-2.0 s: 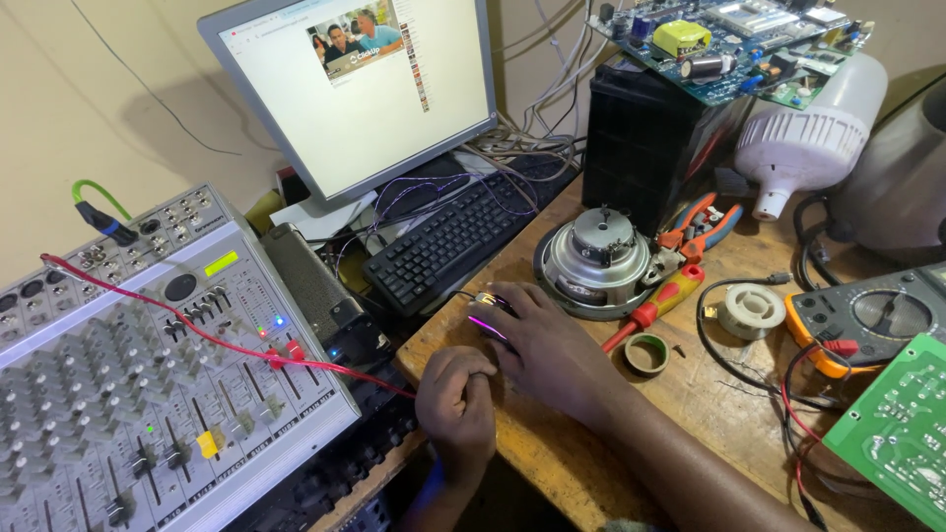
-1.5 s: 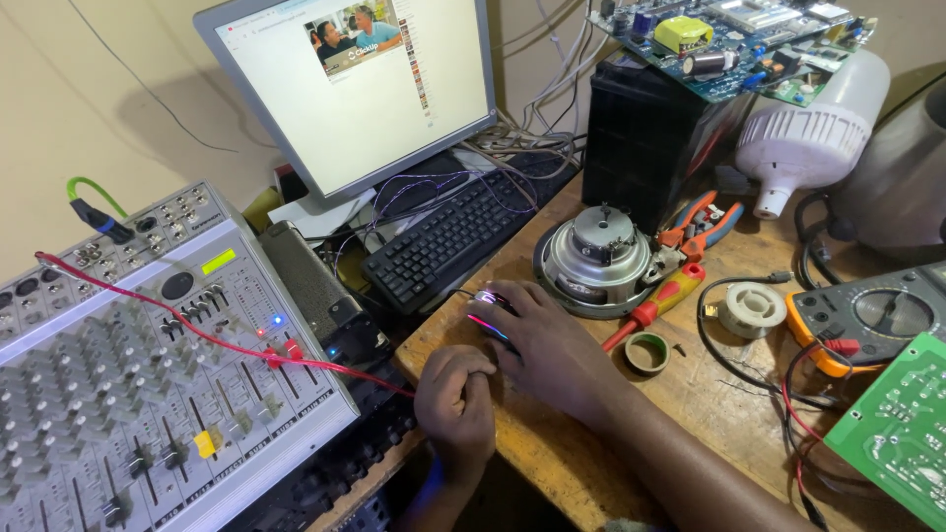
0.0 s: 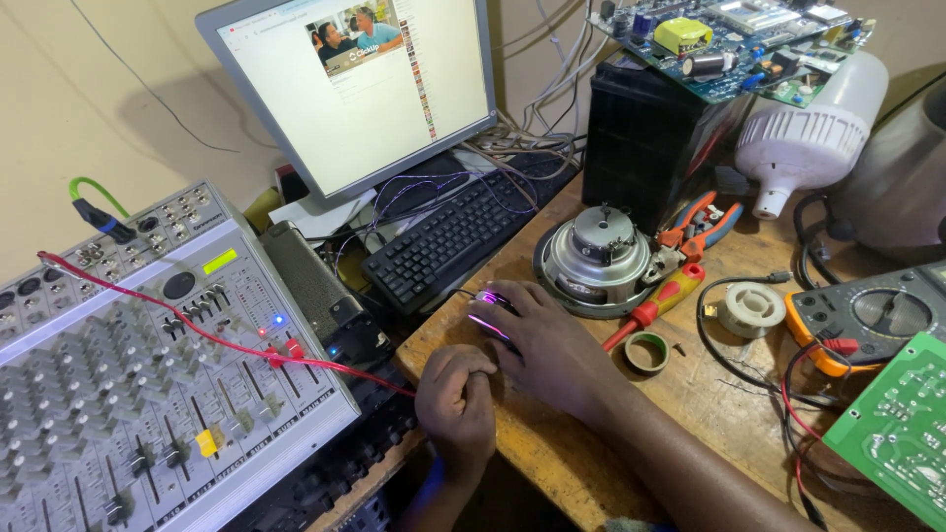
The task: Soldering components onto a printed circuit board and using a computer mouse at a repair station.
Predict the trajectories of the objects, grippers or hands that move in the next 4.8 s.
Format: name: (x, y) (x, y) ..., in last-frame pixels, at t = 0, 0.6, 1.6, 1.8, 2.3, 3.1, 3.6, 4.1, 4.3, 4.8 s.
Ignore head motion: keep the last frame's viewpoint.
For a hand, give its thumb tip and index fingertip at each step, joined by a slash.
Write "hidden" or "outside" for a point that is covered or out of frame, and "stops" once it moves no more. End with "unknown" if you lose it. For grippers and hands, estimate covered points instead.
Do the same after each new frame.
left hand: (473, 362)/(496, 368) (473, 363)/(495, 369) (473, 361)/(496, 368) (473, 363)/(495, 368) (472, 362)/(494, 367) (473, 363)/(496, 369) (472, 365)/(495, 370) (471, 365)/(494, 369) (472, 365)/(494, 371) (489, 376)/(504, 376)
right hand: (493, 342)/(468, 307) (490, 343)/(469, 306) (491, 341)/(467, 305) (491, 341)/(470, 305) (494, 342)/(469, 305) (495, 342)/(469, 307) (498, 353)/(465, 317) (503, 356)/(461, 312) (508, 360)/(462, 312) (519, 336)/(486, 303)

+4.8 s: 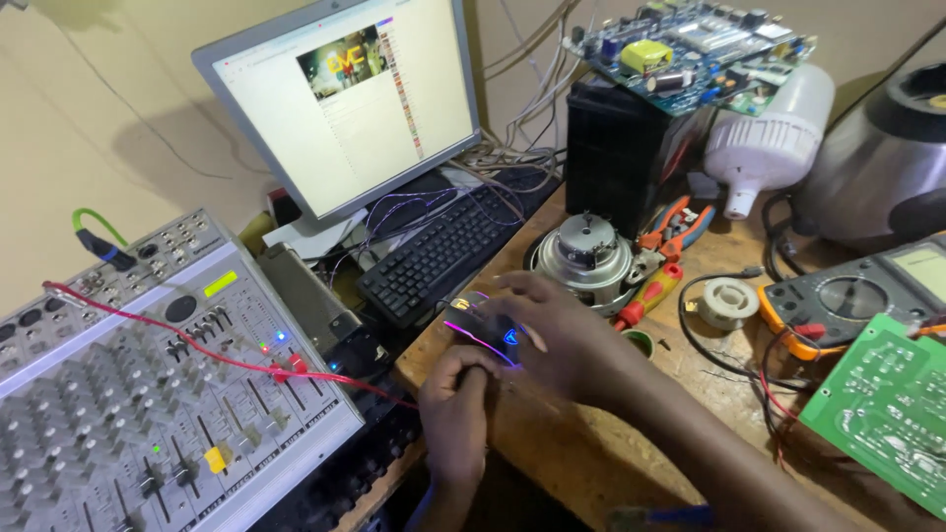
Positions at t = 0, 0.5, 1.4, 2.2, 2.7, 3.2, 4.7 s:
black computer mouse with RGB lights: (483, 327) (461, 328) (461, 328) (461, 328) hidden hidden hidden
green and yellow printed circuit board: (878, 406) (878, 406) (876, 470) (846, 506) (825, 496) (825, 478) (850, 520)
left hand: (487, 374)/(501, 372) (790, 432)/(839, 427) (879, 367)/(887, 343) (880, 399)/(878, 378) (874, 403)/(882, 380) (878, 398)/(888, 368) (885, 367)/(879, 364)
right hand: (514, 333)/(481, 303) (839, 415)/(805, 391) outside outside outside outside outside

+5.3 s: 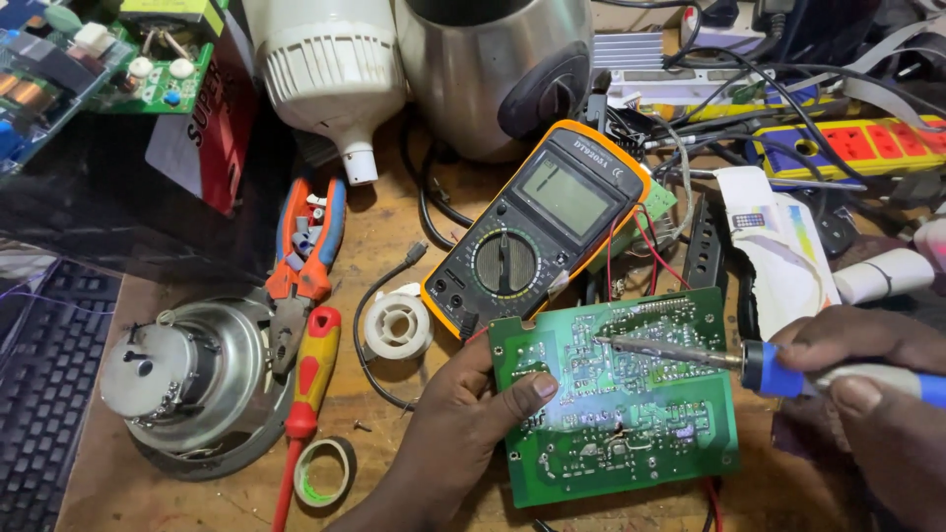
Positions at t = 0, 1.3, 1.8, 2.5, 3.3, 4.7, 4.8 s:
right hand: (842, 383)/(792, 361) (838, 359)/(786, 342) (822, 358)/(793, 352) (819, 381)/(786, 356) (835, 355)/(789, 346) (834, 361)/(792, 357) (836, 365)/(793, 359)

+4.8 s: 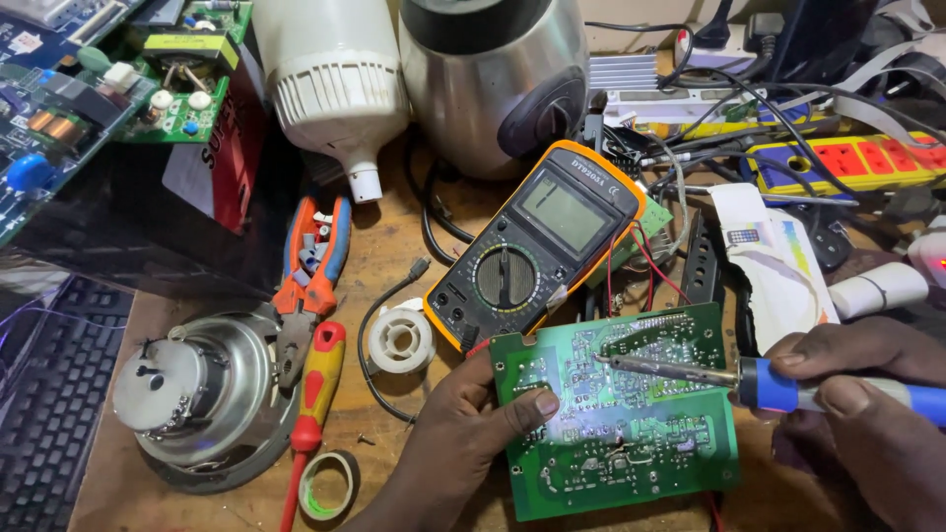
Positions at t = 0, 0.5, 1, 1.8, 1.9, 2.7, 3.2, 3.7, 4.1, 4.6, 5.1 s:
green and yellow printed circuit board: (616, 411) (619, 414) (637, 443) outside outside (631, 452) (616, 426) stops
blue-handled soldering iron: (772, 384) (768, 364) (911, 413) outside outside (907, 445) (768, 378) stops
left hand: (554, 391)/(561, 351) (557, 395)/(559, 350) (558, 444)/(566, 380) outside outside (575, 488)/(578, 401) (568, 443)/(555, 381) (567, 446)/(552, 376) stops
right hand: (832, 379)/(790, 373) (821, 343)/(777, 344) outside/(912, 386) outside outside outside (843, 368)/(794, 379) (832, 362)/(766, 360) (833, 374)/(778, 361) (837, 370)/(780, 365) (843, 363)/(784, 358)

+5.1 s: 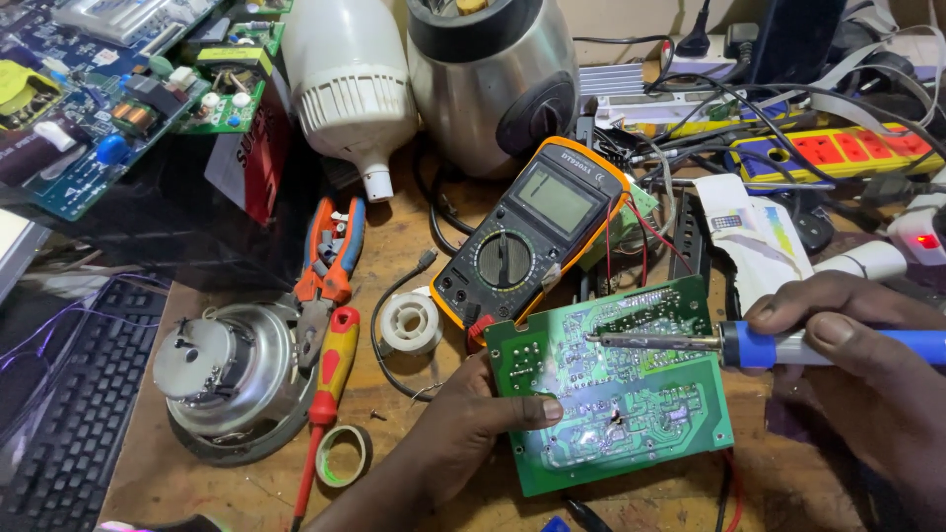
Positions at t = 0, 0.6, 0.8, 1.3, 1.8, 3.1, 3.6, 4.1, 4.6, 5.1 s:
left hand: (560, 408)/(552, 352) (559, 407)/(550, 353) (559, 407)/(553, 352) (560, 408)/(557, 351) (560, 410)/(558, 352) (560, 412)/(557, 352) (560, 417)/(558, 331) (560, 414)/(544, 344) (561, 415)/(559, 358) (502, 418)/(557, 359)
right hand: (819, 325)/(768, 326) (825, 331)/(774, 328) (830, 330)/(778, 326) (828, 328)/(777, 323) (833, 324)/(782, 321) (822, 362)/(771, 355) (824, 349)/(765, 350) (818, 348)/(765, 351) (808, 341)/(758, 342) (818, 334)/(769, 332)

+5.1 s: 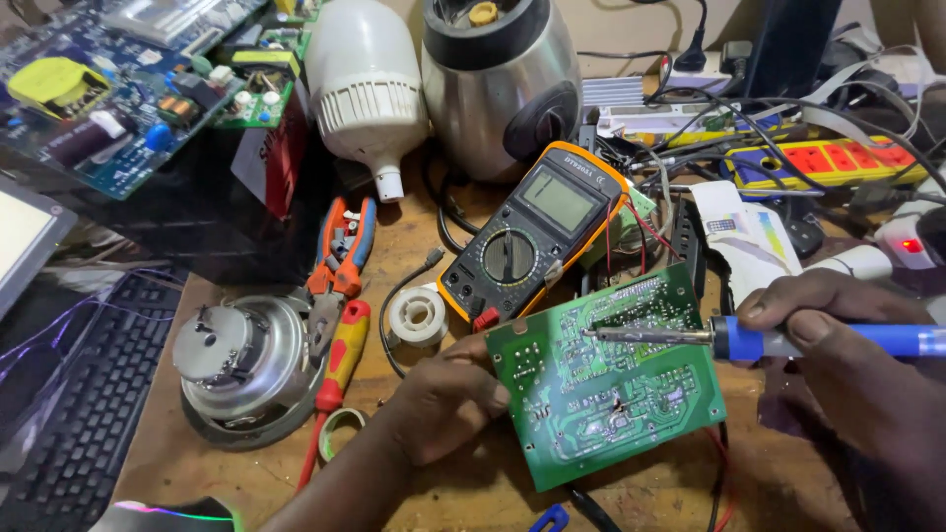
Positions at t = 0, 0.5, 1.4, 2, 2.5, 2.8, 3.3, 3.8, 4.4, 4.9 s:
green and yellow printed circuit board: (606, 377) (589, 398) (578, 408) stops
blue-handled soldering iron: (742, 338) (715, 362) (715, 360) (721, 366) (719, 368) (725, 362) (726, 356) (722, 357) (719, 362) (711, 373)
left hand: (502, 400)/(555, 347) (541, 357)/(558, 336) (538, 367)/(554, 333) (539, 360)/(557, 329) (540, 359)/(556, 332) (539, 356)/(556, 331) (538, 357)/(555, 331) (533, 355)/(548, 324) stops
right hand: (799, 322)/(755, 322) (767, 342)/(728, 349) (772, 344)/(726, 343) (783, 347)/(737, 351) (783, 351)/(736, 351) (794, 348)/(742, 342) (783, 342)/(741, 337) (782, 341)/(740, 340) (775, 350)/(737, 352) (771, 381)/(727, 377)

